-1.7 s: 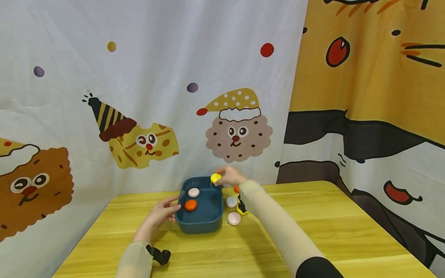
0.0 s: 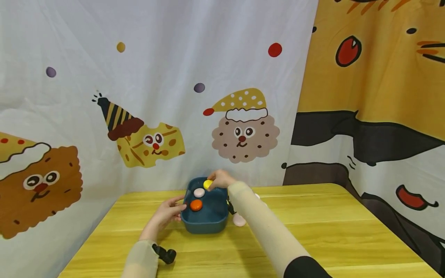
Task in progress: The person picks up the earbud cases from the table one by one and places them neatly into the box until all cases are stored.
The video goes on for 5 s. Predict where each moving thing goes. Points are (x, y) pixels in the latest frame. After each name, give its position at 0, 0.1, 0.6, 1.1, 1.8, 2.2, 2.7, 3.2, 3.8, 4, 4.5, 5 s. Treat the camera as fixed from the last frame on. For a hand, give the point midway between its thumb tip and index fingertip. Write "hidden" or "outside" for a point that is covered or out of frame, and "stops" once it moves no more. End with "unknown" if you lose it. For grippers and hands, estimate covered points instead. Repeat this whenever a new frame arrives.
yellow round earbud case: (209, 185) (208, 185) (206, 187) (205, 193) (210, 195) stops
right hand: (208, 186) (208, 186) (206, 189) (204, 191) (213, 182) (235, 180) (254, 189) (260, 198) (261, 205) stops

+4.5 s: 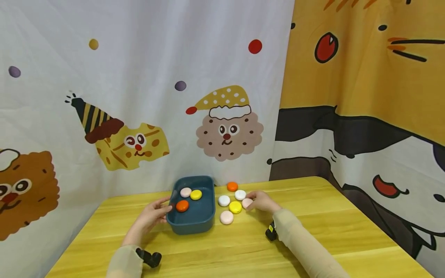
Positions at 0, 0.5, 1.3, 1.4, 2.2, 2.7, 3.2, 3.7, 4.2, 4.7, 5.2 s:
pink round earbud case: (248, 203) (248, 201) (246, 189) (245, 188) (236, 180) (232, 180) (227, 179) (220, 178) (216, 178) (212, 179) (209, 179)
right hand: (246, 206) (248, 203) (247, 191) (245, 190) (236, 182) (231, 181) (226, 181) (220, 180) (215, 181) (211, 181) (208, 181)

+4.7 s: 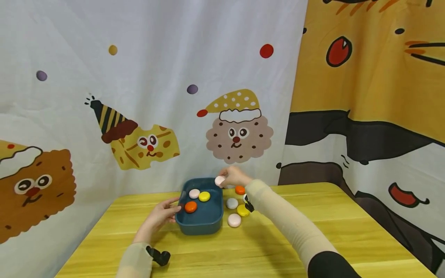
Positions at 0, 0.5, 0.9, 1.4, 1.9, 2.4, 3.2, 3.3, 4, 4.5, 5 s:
pink round earbud case: (220, 181) (218, 181) (217, 182) (216, 190) (214, 193) stops
right hand: (219, 183) (217, 183) (216, 184) (215, 184) (221, 182) (234, 185) (249, 198) stops

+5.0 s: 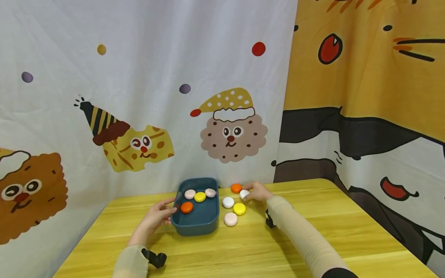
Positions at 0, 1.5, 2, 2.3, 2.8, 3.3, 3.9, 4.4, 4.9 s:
white round earbud case: (245, 194) (245, 181) (245, 177) (244, 176) (241, 176) (236, 174) (229, 177) (224, 179) (220, 180)
right hand: (245, 196) (245, 182) (244, 179) (243, 178) (240, 177) (235, 176) (228, 179) (222, 181) (218, 182)

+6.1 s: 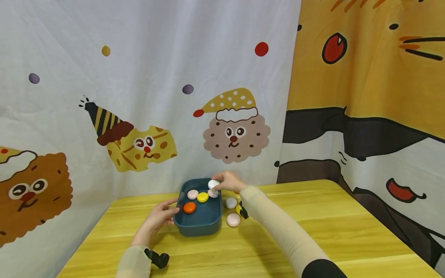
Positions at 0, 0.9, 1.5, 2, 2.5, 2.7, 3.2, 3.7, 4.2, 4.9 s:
white round earbud case: (213, 185) (211, 219) stops
yellow round earbud case: (241, 209) (241, 209) (241, 209) (241, 209) (242, 209) (242, 209) (242, 209) (242, 209) (242, 208) (243, 198)
right hand: (212, 185) (225, 185) (241, 192) (243, 199) (242, 205) (242, 206) (240, 209) (241, 209) (241, 208) (242, 198)

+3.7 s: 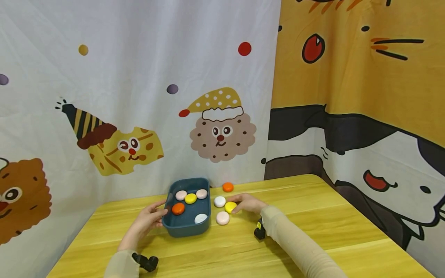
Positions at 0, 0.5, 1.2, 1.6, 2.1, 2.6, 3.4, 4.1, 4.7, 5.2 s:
yellow round earbud case: (231, 207) (231, 206) (231, 196) (230, 191) (229, 186) (226, 182) (219, 182) (207, 183) (196, 185) (189, 190)
right hand: (230, 207) (230, 206) (231, 196) (230, 192) (228, 186) (225, 183) (218, 182) (206, 183) (194, 184) (187, 191)

